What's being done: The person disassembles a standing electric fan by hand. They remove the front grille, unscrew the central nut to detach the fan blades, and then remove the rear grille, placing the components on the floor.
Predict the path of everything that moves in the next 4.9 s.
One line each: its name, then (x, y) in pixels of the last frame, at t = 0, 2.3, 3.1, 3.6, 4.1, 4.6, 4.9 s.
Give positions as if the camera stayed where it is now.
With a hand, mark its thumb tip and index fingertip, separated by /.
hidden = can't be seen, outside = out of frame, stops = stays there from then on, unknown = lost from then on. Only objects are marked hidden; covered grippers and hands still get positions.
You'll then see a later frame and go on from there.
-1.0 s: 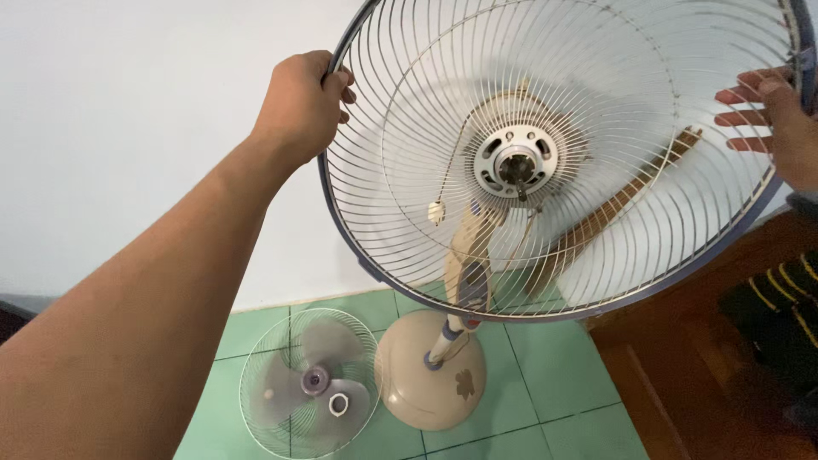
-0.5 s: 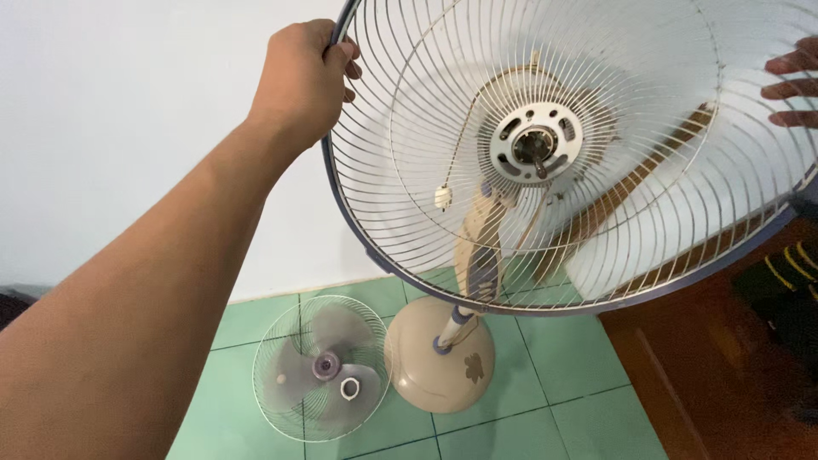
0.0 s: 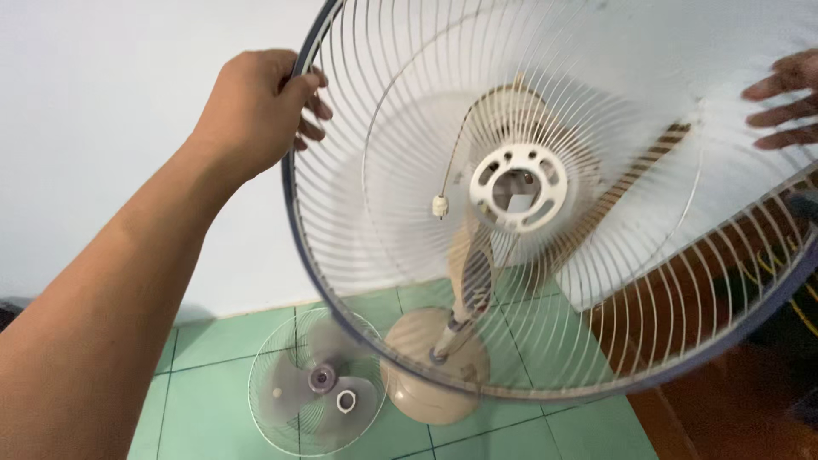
blue-rimmed wire fan grille: (518, 189) (300, 386) (471, 275) (495, 233) (481, 257) (494, 246) (502, 235)
left hand: (309, 74)/(321, 88) outside (252, 257)/(278, 285) (268, 250)/(305, 266) (257, 291)/(290, 294) (283, 279)/(303, 279) (286, 257)/(303, 259)
right hand: (776, 90)/(793, 79) (476, 414)/(469, 396) (643, 394)/(617, 359) (735, 251)/(708, 252) (746, 237)/(723, 230) (759, 230)/(738, 216) (774, 231)/(752, 210)

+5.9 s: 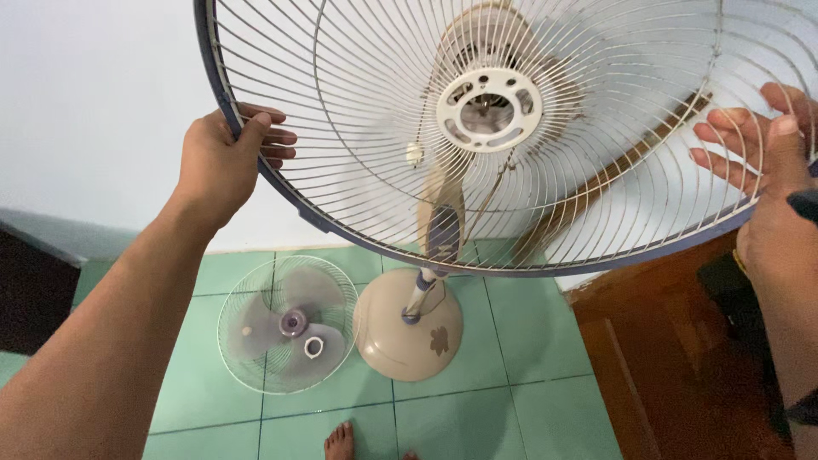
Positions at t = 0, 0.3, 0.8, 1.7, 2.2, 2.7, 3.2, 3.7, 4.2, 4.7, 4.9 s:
blue-rimmed wire fan grille: (488, 111) (486, 112) (486, 109) (484, 115) (483, 114) (487, 102) (483, 106) (496, 99) stops
left hand: (259, 115)/(279, 122) (260, 113)/(279, 121) (264, 112)/(282, 121) (267, 115)/(286, 128) (265, 113)/(283, 125) (260, 92)/(278, 107) (260, 94)/(276, 111) (261, 92)/(278, 103) (264, 88)/(278, 101) stops
right hand: (776, 124)/(767, 94) (775, 121)/(763, 94) (772, 112)/(760, 93) (766, 113)/(747, 93) (764, 110)/(750, 92) (779, 112)/(770, 88) (790, 108)/(766, 80) (812, 108)/(789, 91) (794, 102)/(776, 80) (799, 72)/(782, 56) (791, 72)/(779, 57)

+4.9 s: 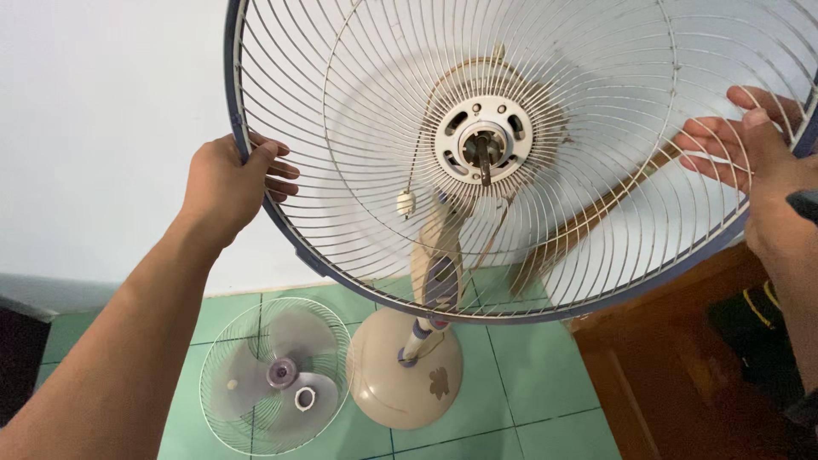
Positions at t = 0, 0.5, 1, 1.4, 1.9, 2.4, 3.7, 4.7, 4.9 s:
blue-rimmed wire fan grille: (483, 141) (482, 140) (490, 142) (499, 134) (503, 142) (503, 141) (498, 142) stops
left hand: (267, 145)/(281, 157) (267, 143)/(280, 157) (278, 151)/(288, 160) (432, 185)/(473, 115) (484, 130)/(488, 99) (498, 107)/(485, 111) (483, 126)/(502, 150) (480, 127)/(493, 165) (484, 126)/(499, 161)
right hand: (750, 109)/(737, 94) (745, 105)/(731, 93) (745, 102)/(729, 90) (755, 100)/(742, 87) (770, 103)/(751, 91) (765, 102)/(753, 90) (777, 112)/(798, 106) (525, 136)/(524, 126) (525, 119)/(531, 112)

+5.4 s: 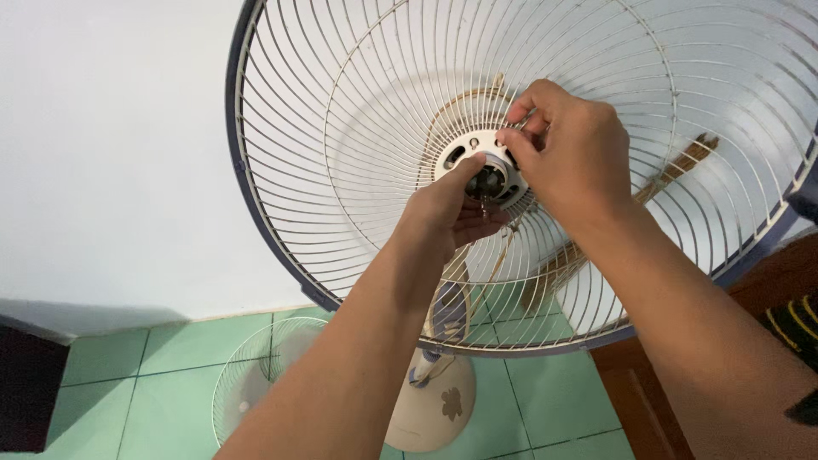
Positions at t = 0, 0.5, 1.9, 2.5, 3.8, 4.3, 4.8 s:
blue-rimmed wire fan grille: (484, 171) (484, 184) (486, 188) (478, 178) (482, 188) stops
left hand: (478, 159)/(490, 190) (453, 179)/(474, 213) (375, 292)/(359, 305) (361, 280)/(348, 289) (478, 200)/(458, 179) (494, 203)/(465, 170) (490, 202)/(458, 164)
right hand: (503, 136)/(517, 120) (539, 107)/(537, 103) outside (484, 261)/(506, 196) (486, 209)/(519, 170) (530, 174)/(496, 199) (501, 189)/(489, 198)

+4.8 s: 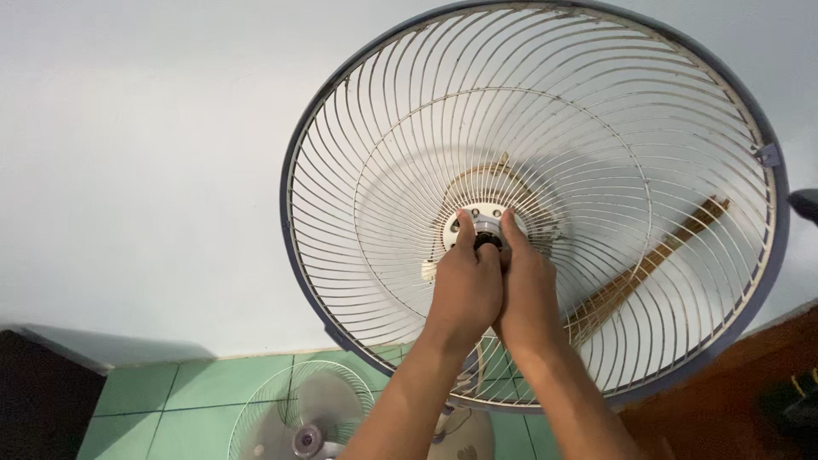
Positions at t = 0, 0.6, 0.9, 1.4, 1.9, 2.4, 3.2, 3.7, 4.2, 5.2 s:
blue-rimmed wire fan grille: (486, 235) (484, 235) (477, 231) (506, 229) stops
white plastic ring nut: (331, 455) (331, 455) (331, 455) (331, 455) (331, 455) (331, 455) (313, 429) (228, 417) (324, 411) (513, 259)
left hand: (487, 250)/(460, 214) (490, 250)/(452, 214) (433, 283)/(396, 241) (208, 446)/(234, 426) outside outside/(299, 459) (311, 432)/(312, 429) (206, 428)/(226, 413) (273, 421)/(292, 403) (483, 254)/(483, 244)
right hand: (497, 237)/(487, 245) (487, 253)/(503, 218) (484, 256)/(516, 206) (340, 411)/(324, 401) outside/(319, 456) (340, 458)/(326, 433) (318, 444)/(310, 414) (248, 424)/(255, 392) (381, 388)/(380, 372) (541, 266)/(541, 254)

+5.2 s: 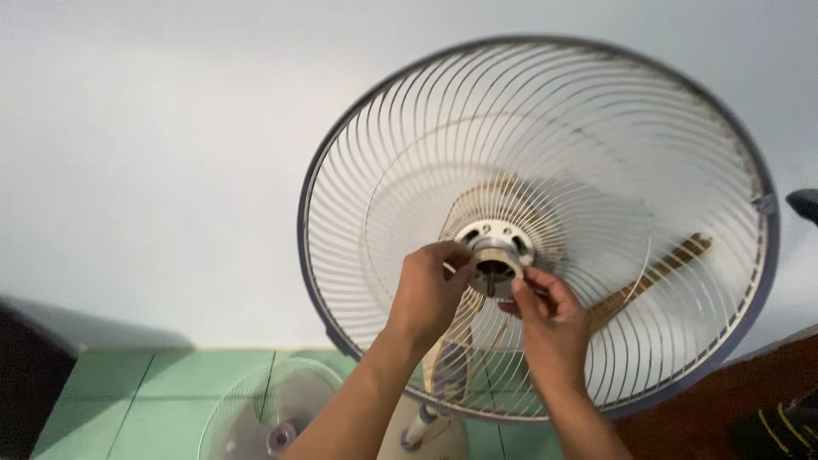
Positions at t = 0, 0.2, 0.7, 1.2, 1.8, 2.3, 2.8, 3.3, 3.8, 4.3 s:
white plastic ring nut: (495, 272) (492, 260) (489, 256) (489, 255) (491, 252) (488, 253) (485, 250) (488, 256) stops
left hand: (470, 266)/(470, 257) (467, 258)/(466, 250) (468, 250)/(464, 243) (465, 256)/(460, 249) (467, 249)/(464, 254) (462, 251)/(467, 272) (467, 236)/(459, 254) (464, 260)/(469, 260) (466, 250)/(469, 255) (474, 244)/(473, 274)
right hand: (518, 281)/(519, 270) (515, 274)/(517, 267) (510, 268)/(516, 264) (510, 273)/(517, 266) (514, 265)/(517, 261) (510, 254)/(515, 246) (508, 256)/(507, 263) (506, 261)/(515, 255) (512, 265)/(513, 262) (506, 261)/(513, 259)

